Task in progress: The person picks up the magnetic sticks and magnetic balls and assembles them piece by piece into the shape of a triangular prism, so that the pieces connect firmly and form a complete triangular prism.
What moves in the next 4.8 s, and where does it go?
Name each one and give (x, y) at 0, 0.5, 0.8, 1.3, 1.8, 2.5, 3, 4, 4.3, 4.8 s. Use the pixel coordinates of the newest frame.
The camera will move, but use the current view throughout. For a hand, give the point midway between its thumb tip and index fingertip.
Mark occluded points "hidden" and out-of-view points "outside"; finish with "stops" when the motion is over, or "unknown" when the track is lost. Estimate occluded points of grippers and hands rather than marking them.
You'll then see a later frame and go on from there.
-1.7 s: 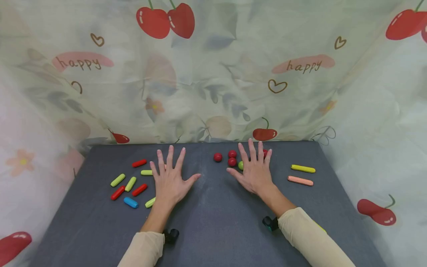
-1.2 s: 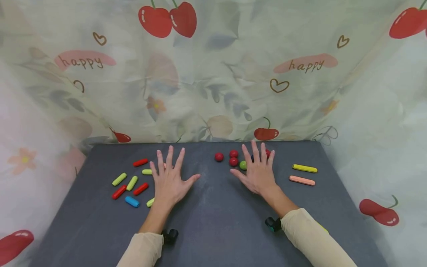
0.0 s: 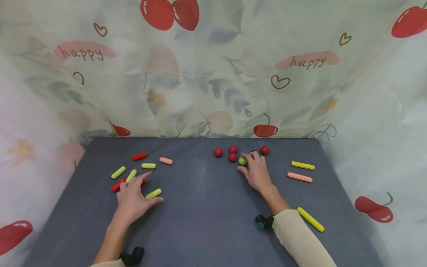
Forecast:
short light-green magnetic stick: (153, 194) (153, 193) (160, 189) (193, 183) (214, 188) (225, 190) stops
green magnetic ball: (242, 161) (243, 164) (243, 168) (237, 180) (230, 187) (237, 190) stops
red magnetic ball: (218, 153) (218, 153) (218, 153) (218, 153) (218, 153) (218, 153) (220, 152) (209, 182) (213, 189) (213, 190)
left hand: (159, 183) (155, 194) (162, 190) (193, 183) (214, 186) (213, 164) (221, 149) (212, 180) (215, 186) (203, 174)
right hand: (239, 160) (241, 162) (241, 166) (235, 177) (228, 185) (234, 188) stops

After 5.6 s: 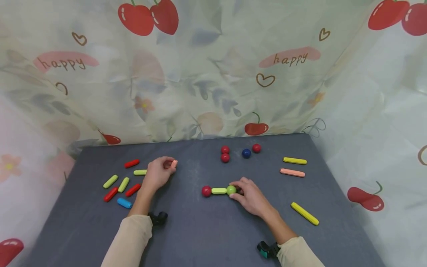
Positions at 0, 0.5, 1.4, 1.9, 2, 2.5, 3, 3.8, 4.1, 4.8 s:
short light-green magnetic stick: (219, 191) (219, 191) (219, 191) (218, 194) (218, 194) (219, 193) (217, 192) (209, 177) stops
green magnetic ball: (232, 191) (231, 191) (230, 191) (231, 194) (230, 196) (231, 194) (229, 198) (203, 187) stops
red magnetic ball: (206, 191) (206, 191) (206, 191) (206, 192) (206, 192) (207, 191) (207, 186) (215, 168) stops
short pink magnetic stick: (173, 165) (209, 173) (208, 181) (210, 181) (210, 181) (211, 180) (215, 178) (223, 176) stops
red magnetic ball: (225, 158) (225, 158) (225, 158) (224, 157) (224, 158) (219, 167) (223, 169) (231, 183) stops
short light-green magnetic stick: (141, 172) (141, 172) (141, 172) (141, 172) (141, 172) (141, 172) (141, 172) (141, 172) (144, 170) (151, 166)
left hand: (179, 163) (210, 171) (209, 184) (210, 186) (210, 186) (211, 185) (210, 181) (203, 185) (167, 167) (156, 166)
right hand: (229, 188) (229, 189) (228, 181) (224, 156) (224, 157) (219, 165) (221, 167) (229, 183) stops

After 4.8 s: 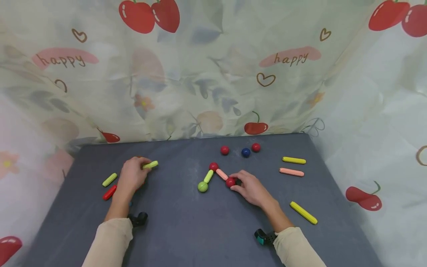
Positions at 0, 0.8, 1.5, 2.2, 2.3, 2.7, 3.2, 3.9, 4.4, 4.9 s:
short light-green magnetic stick: (151, 165) (219, 184) stops
short red magnetic stick: (132, 161) (132, 161) (132, 161) (132, 161) (132, 161) (135, 159) (174, 158) (203, 179) stops
left hand: (155, 165) (220, 182) (205, 184) (157, 155) (147, 153) (139, 156) (178, 157) (207, 179) (207, 181) (207, 184)
right hand: (229, 181) (229, 181) (228, 182) (228, 182) (228, 182) (227, 182) (228, 182) (228, 182) (227, 182) (226, 159)

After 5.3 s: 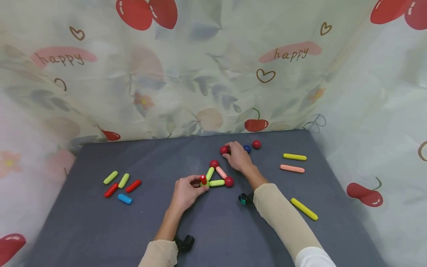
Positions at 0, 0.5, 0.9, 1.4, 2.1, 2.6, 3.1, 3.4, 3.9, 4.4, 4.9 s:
short light-green magnetic stick: (209, 174) (209, 174) (209, 174) (216, 172) (221, 169) stops
green magnetic ball: (206, 185) (205, 185) (205, 185) (204, 174) (215, 160) stops
red magnetic ball: (214, 164) (219, 166) (222, 168) (226, 170) (229, 177) (229, 177) (227, 175) (227, 175) (227, 175) (227, 175) hidden
short pink magnetic stick: (222, 173) (222, 173) (222, 176) (223, 181) (216, 180) stops
red magnetic ball: (229, 182) (225, 186) (223, 189) (219, 193) (204, 181) stops
short light-green magnetic stick: (217, 183) (217, 183) (217, 183) (211, 183) (210, 170) stops
short red magnetic stick: (203, 179) (204, 179) (204, 180) (204, 169) (216, 156) (213, 154) stops
red magnetic ball: (224, 151) (206, 167) (203, 172) (203, 160) (217, 149) (214, 147) stops
short red magnetic stick: (133, 186) (133, 186) (133, 186) (133, 186) (133, 186) (137, 184) (186, 172) (202, 173) stops
dark blue magnetic ball: (247, 149) (247, 149) (247, 149) (247, 149) (247, 149) (247, 149) (247, 149) (247, 149) (247, 149) (244, 154) (212, 164)
left hand: (207, 181) (207, 181) (207, 181) (202, 175) (190, 173) (141, 180) (190, 171) (204, 172) stops
right hand: (224, 149) (207, 166) (207, 168) (225, 169) (227, 177) (226, 177) (225, 175) (224, 174) (234, 156) (240, 150) (212, 163)

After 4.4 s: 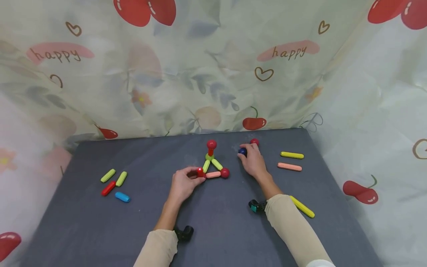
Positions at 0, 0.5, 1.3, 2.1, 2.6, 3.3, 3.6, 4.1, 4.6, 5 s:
short light-green magnetic stick: (217, 164) (217, 164) (217, 164) (210, 164) (204, 162) (203, 158) stops
green magnetic ball: (209, 156) (209, 156) hidden (199, 170) stops
red magnetic ball: (225, 173) hidden hidden (220, 160) (210, 153) (207, 150) stops
short pink magnetic stick: (213, 175) (213, 175) hidden (219, 166) (216, 161) (213, 157) stops
red magnetic ball: (203, 177) (203, 176) (202, 176) (220, 182) (222, 170) (222, 165) stops
short light-green magnetic stick: (206, 166) (206, 166) (206, 166) (209, 175) (210, 171) (210, 167) stops
short red magnetic stick: (211, 152) (211, 152) (211, 152) (198, 164) stops
red magnetic ball: (211, 145) (211, 145) (211, 145) (198, 156) stops
short red magnetic stick: (200, 172) (200, 171) (201, 173) (220, 178) (224, 166) (223, 160) stops
dark blue magnetic ball: (242, 152) (210, 162) (200, 166) (222, 172) (225, 160) (224, 152) stops
long yellow magnetic stick: (302, 207) (302, 207) (302, 207) (302, 207) (302, 207) (302, 207) (302, 207) (302, 207) (281, 188) (250, 154)
left hand: (204, 173) (204, 172) (204, 173) (198, 165) stops
right hand: (238, 149) (210, 161) (206, 163) (226, 170) (223, 169) (248, 161) (271, 170) (289, 195) (275, 188) (246, 156)

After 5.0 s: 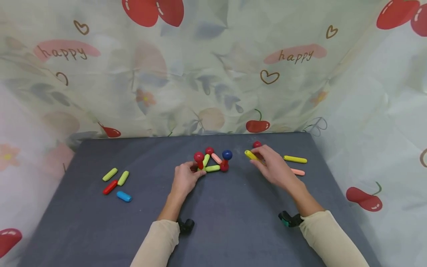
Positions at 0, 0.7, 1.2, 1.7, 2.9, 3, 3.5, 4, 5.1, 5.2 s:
long yellow magnetic stick: (254, 156) (214, 147) (214, 158) stops
short light-green magnetic stick: (123, 178) (123, 178) (123, 178) (123, 178) (123, 178) (123, 178) (124, 176) (134, 161) (214, 153) (215, 154)
left hand: (203, 167) (203, 167) (203, 167) (204, 168) (196, 163) (183, 160) (128, 171) (140, 160) (217, 154) (217, 154)
right hand: (249, 158) (213, 148) (214, 159) (211, 161) (221, 164) stops

